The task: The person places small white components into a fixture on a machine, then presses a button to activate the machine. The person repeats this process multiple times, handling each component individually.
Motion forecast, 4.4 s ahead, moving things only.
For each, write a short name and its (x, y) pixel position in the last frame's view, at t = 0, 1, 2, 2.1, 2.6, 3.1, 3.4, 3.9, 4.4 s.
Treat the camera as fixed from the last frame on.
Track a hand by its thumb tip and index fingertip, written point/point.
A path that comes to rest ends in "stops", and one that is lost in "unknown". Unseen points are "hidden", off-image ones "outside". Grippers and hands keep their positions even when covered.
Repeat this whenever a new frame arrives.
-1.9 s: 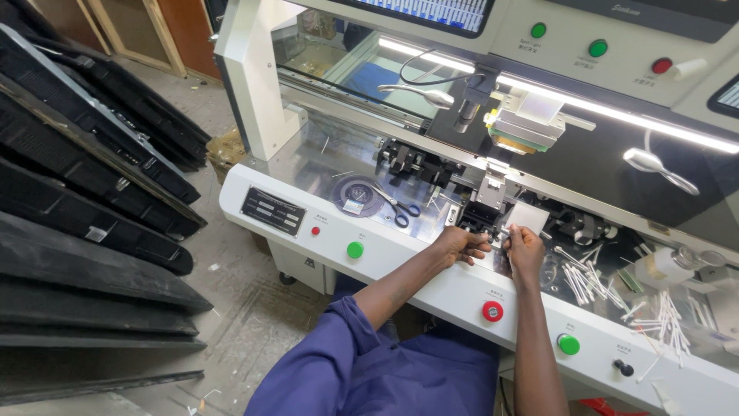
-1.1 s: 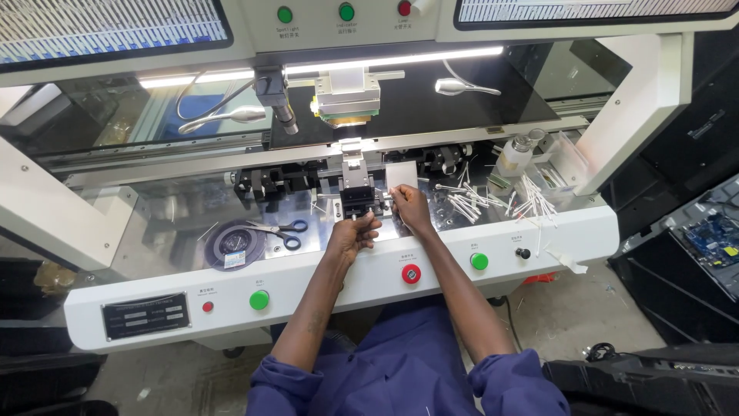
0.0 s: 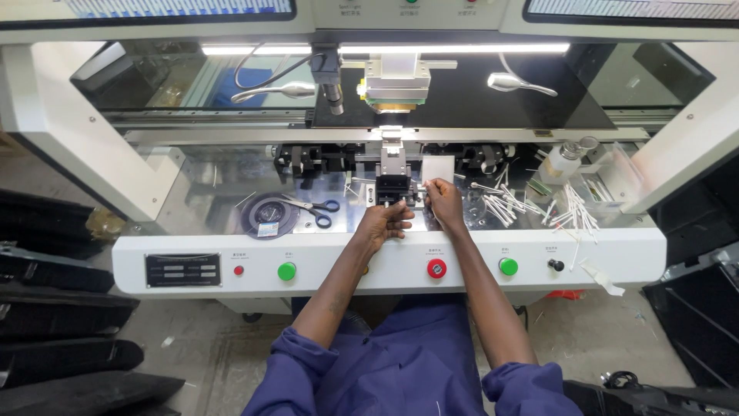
left hand: (406, 202)/(408, 209) (401, 202)/(405, 209) (406, 204)/(410, 211) (405, 205)/(409, 212) (407, 212)/(412, 217) (407, 218)/(409, 219) (403, 205)/(409, 210) stops

